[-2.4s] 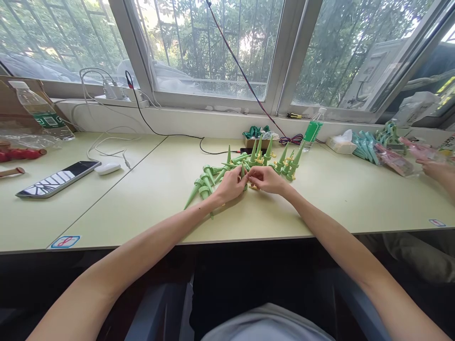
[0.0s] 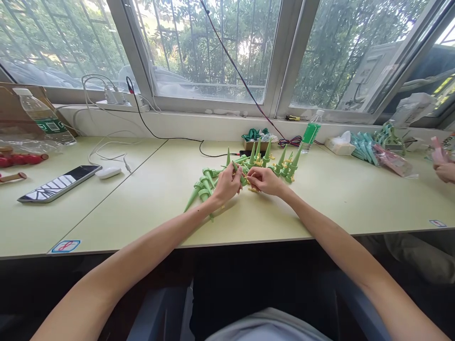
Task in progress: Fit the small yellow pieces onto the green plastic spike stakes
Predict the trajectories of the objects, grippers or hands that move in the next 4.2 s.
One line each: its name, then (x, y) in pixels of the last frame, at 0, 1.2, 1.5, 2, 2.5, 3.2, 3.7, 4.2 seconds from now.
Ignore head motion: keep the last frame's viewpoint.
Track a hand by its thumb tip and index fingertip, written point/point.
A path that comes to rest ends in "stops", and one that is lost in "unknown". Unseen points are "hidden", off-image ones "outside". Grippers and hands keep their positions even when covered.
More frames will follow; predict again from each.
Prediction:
right hand: (246, 178)/(249, 181) (247, 178)/(249, 182) (246, 179)/(248, 183) (246, 177)/(249, 183) (246, 174)/(250, 183) (245, 175)/(254, 185) (248, 171)/(257, 183) (249, 169)/(259, 181)

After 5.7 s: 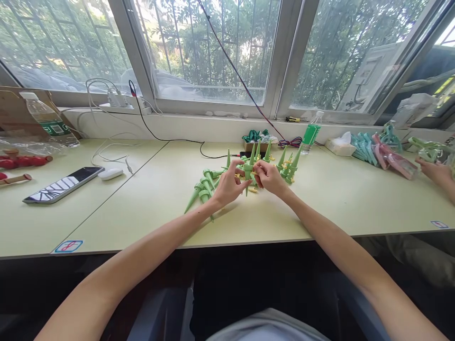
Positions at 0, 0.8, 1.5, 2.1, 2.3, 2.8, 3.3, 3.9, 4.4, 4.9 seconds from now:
left hand: (251, 181)/(245, 166) (249, 180)/(248, 164) (255, 176)/(249, 166) (249, 168)/(246, 171) (254, 178)/(249, 168) (253, 180)/(247, 158) (252, 182)/(251, 171) (251, 171)/(249, 175) (247, 167)/(246, 180) (247, 168)/(247, 180)

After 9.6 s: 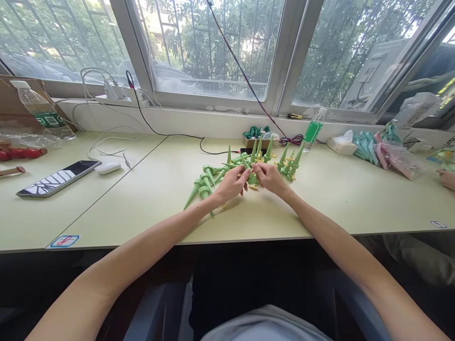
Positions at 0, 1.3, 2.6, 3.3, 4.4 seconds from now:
left hand: (252, 170)/(246, 179) (250, 171)/(245, 177) (251, 167)/(248, 173) (255, 175)/(247, 168) (256, 179)/(249, 176)

